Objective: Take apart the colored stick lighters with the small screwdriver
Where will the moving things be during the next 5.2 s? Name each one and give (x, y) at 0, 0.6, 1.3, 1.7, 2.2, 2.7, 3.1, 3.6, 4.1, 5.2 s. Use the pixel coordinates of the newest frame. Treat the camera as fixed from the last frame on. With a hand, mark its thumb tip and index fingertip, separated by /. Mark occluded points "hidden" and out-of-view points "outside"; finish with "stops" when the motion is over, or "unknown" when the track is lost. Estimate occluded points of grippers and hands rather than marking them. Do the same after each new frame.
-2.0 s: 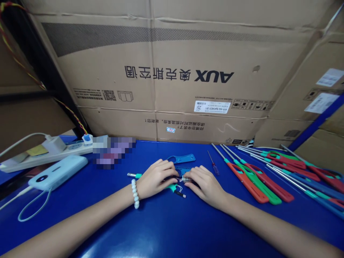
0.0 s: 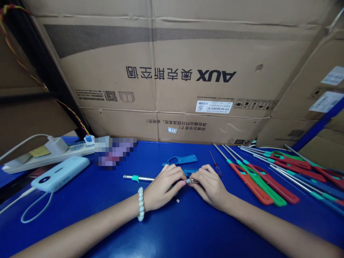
blue lighter casing half: (183, 159) (183, 159) (183, 159) (183, 159) (192, 158) (188, 152) (190, 161) (192, 164) (195, 173) (188, 144)
blue lighter casing half: (190, 171) (190, 171) (190, 171) (190, 171) (190, 171) (190, 171) (190, 171) (190, 171) (194, 176) (188, 146)
clear lighter fuel tank: (191, 181) (191, 184) (209, 163) (210, 160) (210, 159) (213, 157) (211, 157) (206, 158) (212, 156) (210, 157)
left hand: (186, 181)/(185, 186) (190, 183)/(185, 195) (192, 173)/(191, 185) (190, 158)/(191, 160) (187, 162)/(188, 155) (185, 158)/(185, 153) (185, 165)/(187, 159) (190, 168)/(191, 162) (191, 177)/(194, 169) (186, 146)/(187, 141)
right hand: (192, 181)/(190, 183) (191, 184)/(190, 187) (204, 166)/(205, 171) (205, 161)/(205, 166) (205, 160)/(206, 166) (207, 158)/(208, 164) (207, 158)/(204, 161) (203, 160)/(199, 164) (207, 158)/(204, 161) (206, 158)/(204, 163)

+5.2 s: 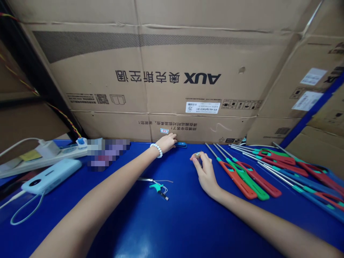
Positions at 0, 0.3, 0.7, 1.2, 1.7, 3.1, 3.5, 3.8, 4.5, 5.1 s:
blue lighter casing half: (180, 144) (179, 143) (178, 143) (172, 143) stops
blue lighter casing half: (180, 146) (179, 145) (178, 145) (172, 145) stops
metal lighter tube with wired igniter: (146, 179) (146, 179) (146, 179) (147, 179) (157, 151) (145, 147) (153, 147) stops
green lighter trigger: (156, 186) (156, 186) (156, 186) (156, 186) (156, 186) (156, 186) (154, 180) (159, 165) hidden hidden
clear lighter fuel tank: (197, 156) (197, 156) (194, 160) (186, 167) (186, 163) (181, 148) stops
red stick lighter: (254, 174) (254, 174) (254, 174) (254, 174) (254, 174) (254, 174) (254, 174) (254, 174) (254, 174) (250, 168)
left hand: (178, 146)/(179, 141) (175, 146)/(176, 144) (174, 144)/(174, 144) (150, 180)/(149, 176) (158, 150)/(158, 153) (162, 153)/(167, 152) (155, 189)/(162, 174) (158, 162)/(161, 165) (160, 152)/(166, 154) (160, 152)/(167, 152)
right hand: (194, 157)/(192, 162) (193, 157)/(192, 162) (189, 160)/(188, 163) (185, 168)/(187, 168) (190, 164)/(189, 166) (181, 156)/(181, 152) (181, 156)/(182, 152) (181, 156)/(182, 152) (194, 145)/(191, 142) (225, 153)/(227, 150)

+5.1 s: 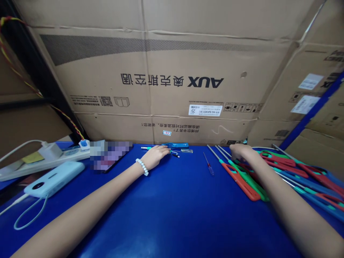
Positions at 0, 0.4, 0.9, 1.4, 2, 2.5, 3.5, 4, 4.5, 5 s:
red stick lighter: (253, 170) (237, 136) (196, 182) (179, 182) (177, 192) (177, 192) (177, 190) (176, 192) (182, 184) (187, 178)
left hand: (163, 154)/(170, 154) (162, 153)/(171, 150) (161, 152)/(169, 148) (175, 194)/(173, 182) (180, 197)/(170, 192) (178, 198)/(170, 192) (175, 197)/(170, 192) (173, 198)/(168, 192) (167, 189)/(164, 186) (160, 176)/(156, 177)
right hand: (228, 155)/(229, 151) (232, 138)/(229, 137) (167, 183)/(157, 174) (187, 188)/(178, 176) (190, 200)/(185, 200) (190, 198)/(187, 199) (192, 196)/(186, 190) (190, 201)/(185, 199) (196, 191)/(191, 186) (199, 184)/(193, 178)

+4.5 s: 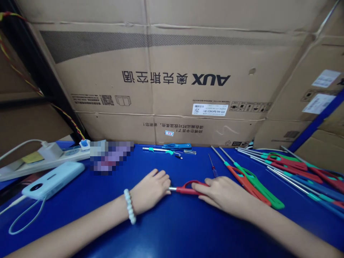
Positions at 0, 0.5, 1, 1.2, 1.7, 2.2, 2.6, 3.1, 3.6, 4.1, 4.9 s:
red stick lighter: (186, 190) (191, 183) (182, 195) (177, 193) (177, 197) (177, 202) (183, 209) (182, 210) (183, 210) (182, 208) (175, 190)
small screwdriver: (213, 168) (213, 168) (213, 168) (211, 163) (216, 168) (212, 182) (214, 194) (211, 189) (209, 191) (213, 190) (202, 173)
left hand: (170, 193)/(166, 190) (162, 180)/(158, 180) (177, 199)/(185, 191) (173, 194)/(173, 192) (175, 204)/(183, 197) (176, 206)/(184, 199) (179, 215)/(188, 206) (179, 216)/(189, 206) (180, 216)/(189, 205) (179, 216)/(189, 205) (174, 196)/(181, 188)
right hand: (200, 196)/(195, 191) (203, 188)/(197, 182) (202, 174)/(203, 168) (212, 170)/(211, 162) (218, 163)/(215, 166) (211, 177)/(209, 181) (209, 201)/(209, 188) (208, 186)/(210, 180) (213, 184)/(205, 191) (218, 175)/(210, 188) (205, 162)/(198, 168)

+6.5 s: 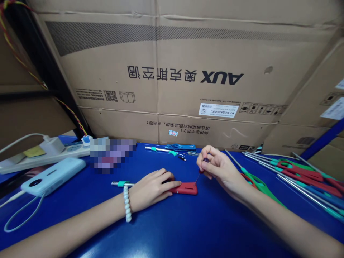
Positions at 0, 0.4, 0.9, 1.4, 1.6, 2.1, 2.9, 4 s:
small screwdriver: (203, 167) (202, 168) (199, 168) (201, 164) (205, 165) (212, 166) stops
right hand: (200, 161)/(200, 159) (202, 158)/(201, 158) (199, 160)/(197, 161) (205, 156)/(199, 158) (209, 173)/(202, 173) (196, 184)/(195, 186) (199, 183)/(196, 184) (200, 189)/(194, 189)

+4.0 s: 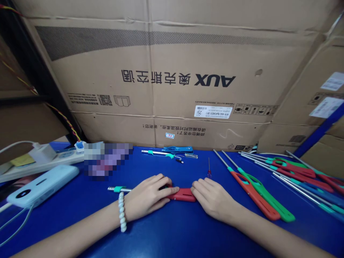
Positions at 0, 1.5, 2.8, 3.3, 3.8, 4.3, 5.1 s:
red stick lighter: (175, 194) (172, 191) (175, 193) (174, 195) (175, 205) (173, 202) (173, 196)
red lighter casing half: hidden hidden hidden hidden (179, 197) (178, 184) (181, 182)
left hand: (170, 197)/(180, 191) (167, 185)/(170, 183) (172, 196)/(170, 201) (172, 200)/(169, 201) (173, 208)/(166, 200) (166, 183)/(172, 177) (168, 189)/(171, 194)
right hand: (198, 193)/(192, 192) (189, 196)/(187, 187) (190, 195)/(185, 186) (191, 198)/(185, 187) (194, 196)/(185, 192) (196, 190)/(191, 187) (191, 192)/(191, 193)

